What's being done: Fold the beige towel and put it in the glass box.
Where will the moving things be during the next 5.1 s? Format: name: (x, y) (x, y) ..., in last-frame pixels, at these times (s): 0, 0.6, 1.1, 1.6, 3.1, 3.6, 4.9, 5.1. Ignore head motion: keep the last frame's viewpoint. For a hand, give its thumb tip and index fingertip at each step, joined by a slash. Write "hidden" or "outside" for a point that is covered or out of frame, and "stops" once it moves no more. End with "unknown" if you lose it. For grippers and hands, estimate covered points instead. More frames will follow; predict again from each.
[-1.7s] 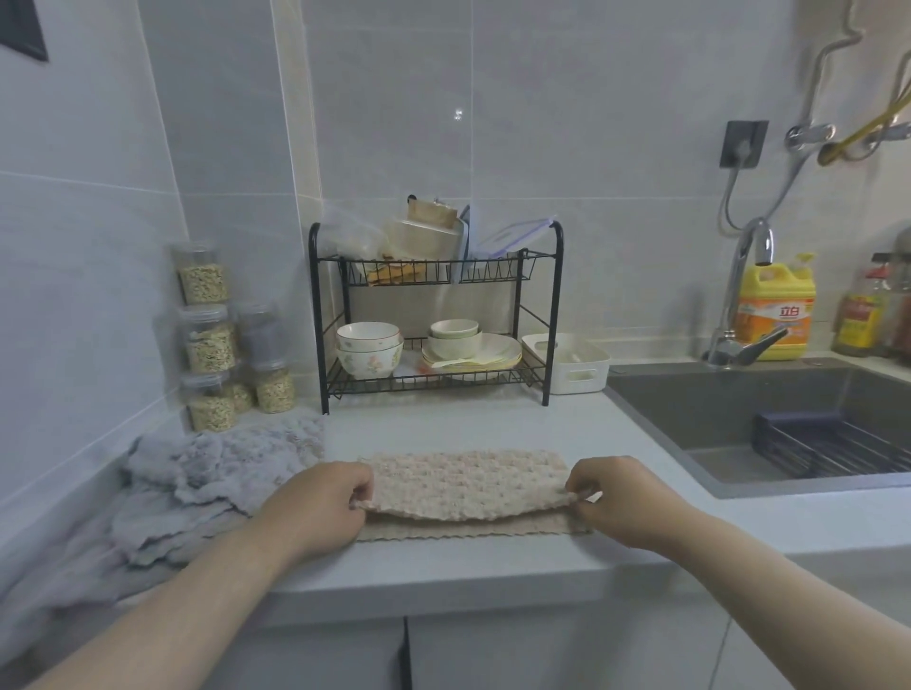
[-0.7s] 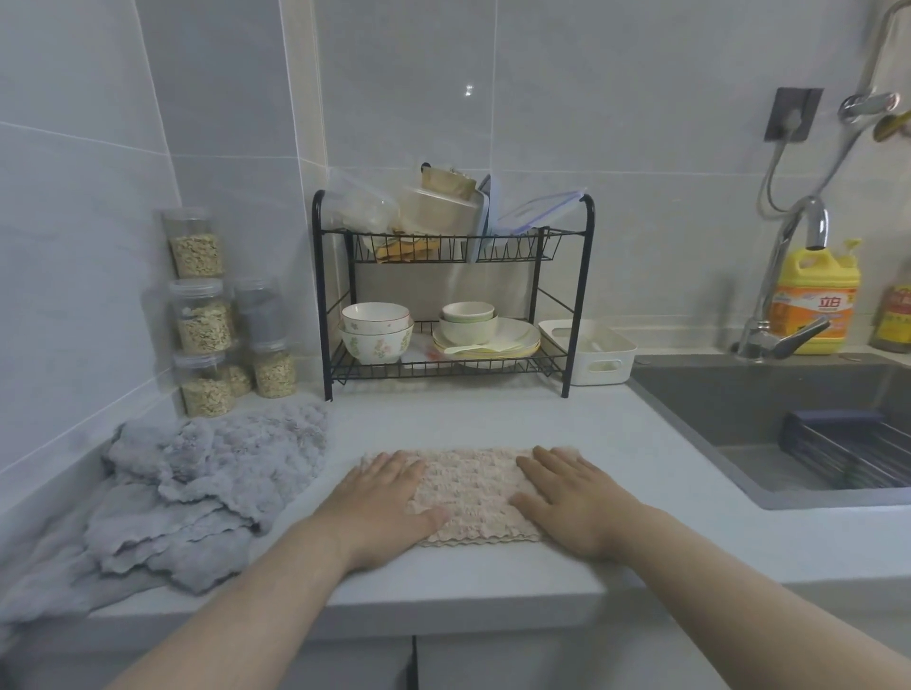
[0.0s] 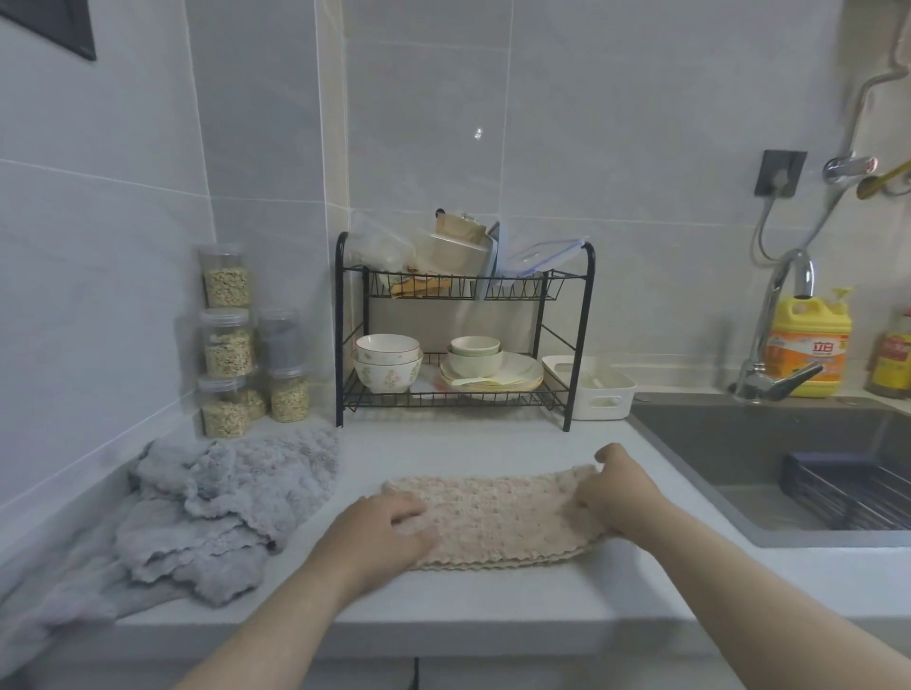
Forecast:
beige towel: (491, 521) (453, 526) (441, 526) (438, 522) (477, 506) (482, 511) (481, 533) (479, 506)
left hand: (435, 529)/(427, 495) (416, 506)/(418, 472) (415, 496)/(438, 480) (406, 522)/(432, 482) (436, 493)/(443, 496) (442, 525)/(441, 492) (438, 516)/(443, 480) (440, 497)/(444, 462)
right hand: (595, 491)/(605, 470) (435, 475)/(436, 453) (451, 481)/(424, 469) (446, 526)/(451, 489) (513, 489)/(512, 479) (526, 519)/(532, 513) (517, 530)/(509, 498) (534, 516)/(517, 484)

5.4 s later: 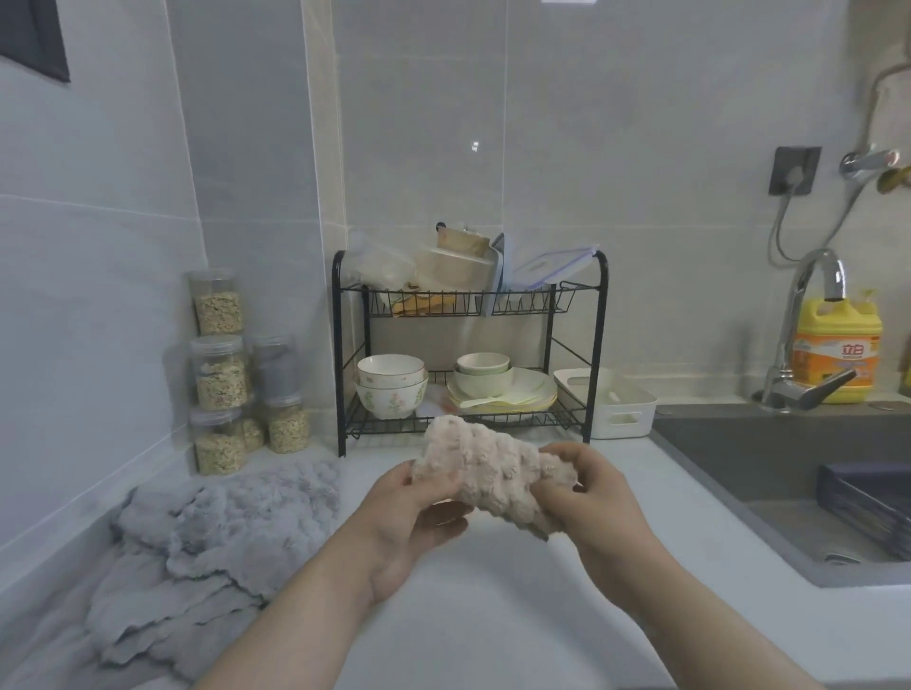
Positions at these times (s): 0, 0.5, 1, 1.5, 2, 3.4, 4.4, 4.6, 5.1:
beige towel: (494, 474) (473, 373) (588, 184) outside hidden hidden hidden hidden hidden
left hand: (463, 477)/(460, 471) (463, 352)/(467, 332) (583, 160)/(584, 168) outside unknown
right hand: (535, 493)/(531, 463) (476, 352)/(479, 333) (603, 163)/(612, 157) outside unknown

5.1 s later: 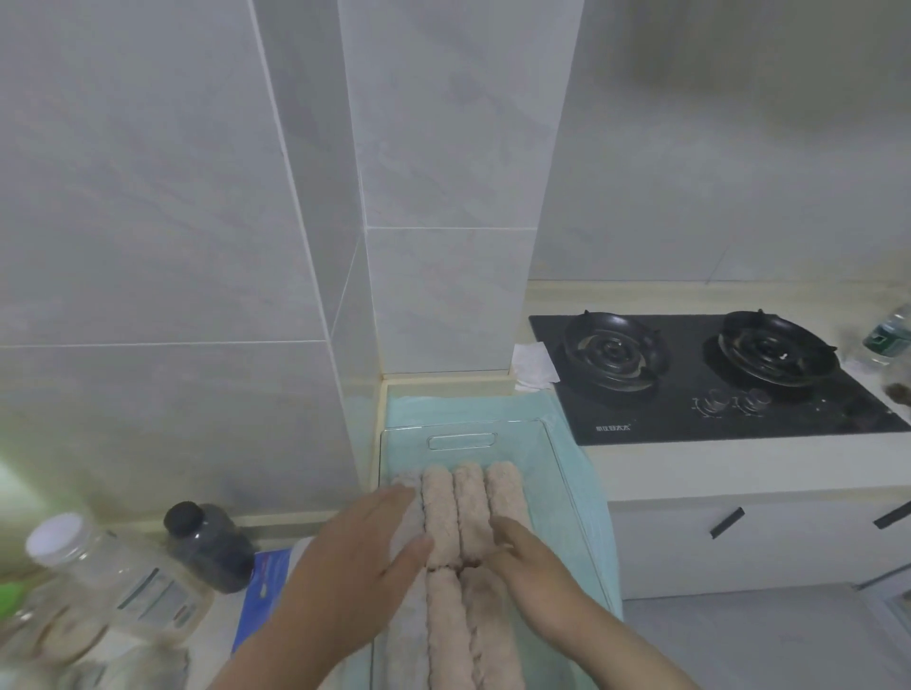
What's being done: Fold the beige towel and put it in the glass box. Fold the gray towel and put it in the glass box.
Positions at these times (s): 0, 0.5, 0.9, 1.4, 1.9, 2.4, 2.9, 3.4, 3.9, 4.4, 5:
left hand: (429, 531)/(415, 469) (398, 495)/(391, 458) unknown
right hand: (481, 545)/(476, 524) (519, 447)/(505, 413) outside/(540, 685) unknown

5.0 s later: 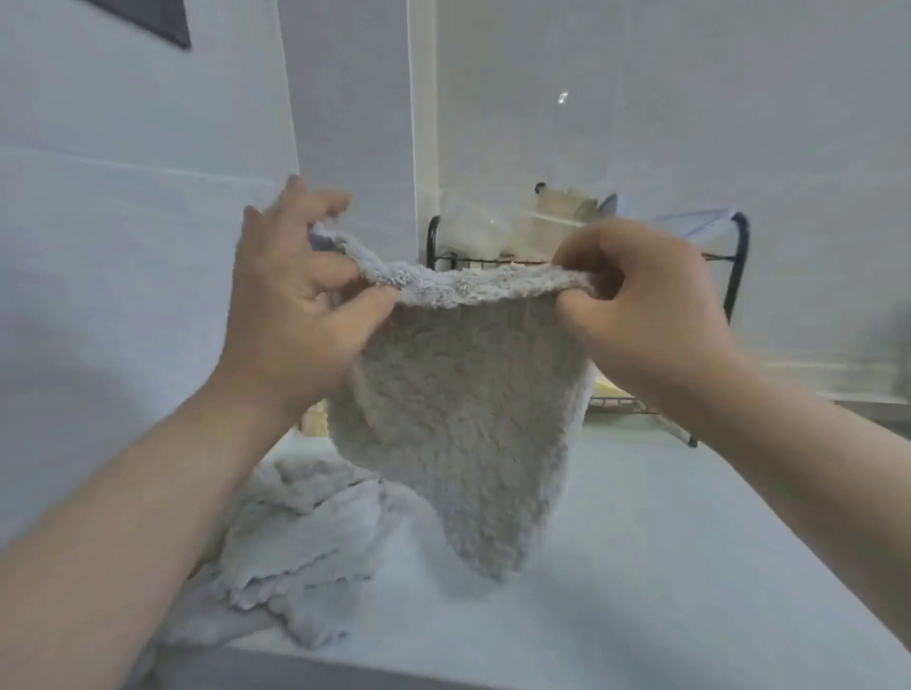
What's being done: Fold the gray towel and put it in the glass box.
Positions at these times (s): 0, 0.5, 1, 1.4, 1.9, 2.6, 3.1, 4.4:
gray towel: (463, 405) (639, 553) (609, 569) (585, 559) (588, 567) (604, 550) (620, 573) (625, 600)
left hand: (392, 282)/(365, 317) (551, 450)/(571, 444) (571, 620)/(574, 524) (536, 568)/(539, 482) (488, 447)/(490, 456) (490, 468)/(498, 472) (504, 565)/(513, 573) (487, 634)/(475, 634)
right hand: (571, 293)/(548, 276) (708, 422)/(700, 424) (699, 618)/(658, 510) (661, 583)/(641, 490) (681, 463)/(671, 464) (763, 480)/(753, 485) (827, 622)/(833, 629) outside

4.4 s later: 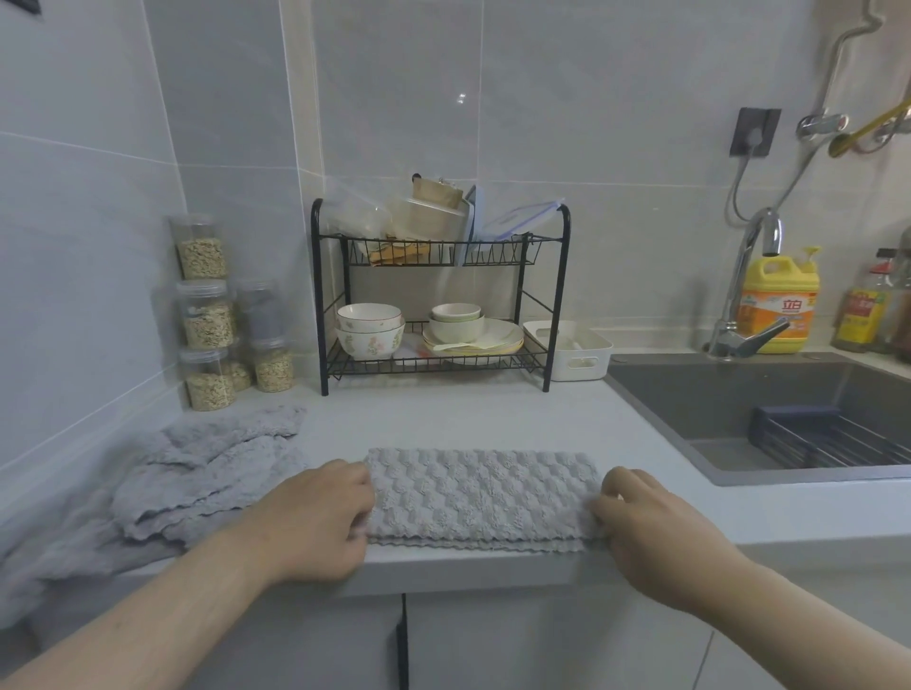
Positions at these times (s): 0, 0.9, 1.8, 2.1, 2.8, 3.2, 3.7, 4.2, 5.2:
gray towel: (480, 498) (487, 472) (481, 466) (444, 467) (452, 477) (453, 479) (455, 487) (466, 470) (464, 479)
left hand: (363, 524)/(354, 527) (435, 490)/(414, 434) (445, 372)/(482, 416) (423, 443)/(408, 435) (433, 427)/(454, 401) (436, 461)/(439, 437) (430, 453)/(422, 439) (435, 469)/(432, 448) (433, 481)/(459, 426)
right hand: (627, 554)/(619, 548) (556, 446)/(574, 444) (461, 399)/(466, 368) (470, 412)/(459, 398) (479, 436)/(470, 413) (473, 468)/(466, 438) (488, 465)/(515, 459) (496, 472)/(502, 457) (492, 499)/(481, 465)

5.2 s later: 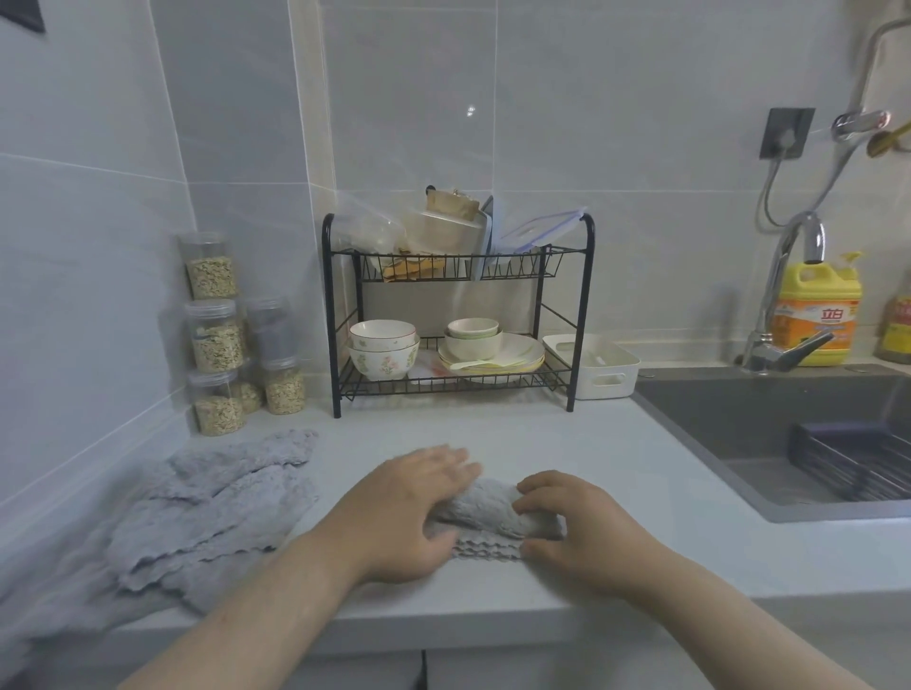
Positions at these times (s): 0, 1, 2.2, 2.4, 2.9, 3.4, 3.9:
gray towel: (488, 518) (490, 504) (487, 227) (535, 164) outside hidden hidden
left hand: (454, 520)/(481, 457) (466, 502)/(442, 468) (460, 231)/(461, 218) (499, 168)/(504, 166) outside unknown
right hand: (520, 540)/(506, 501) (521, 504)/(542, 487) (523, 234)/(526, 194) (575, 165)/(580, 139) outside unknown

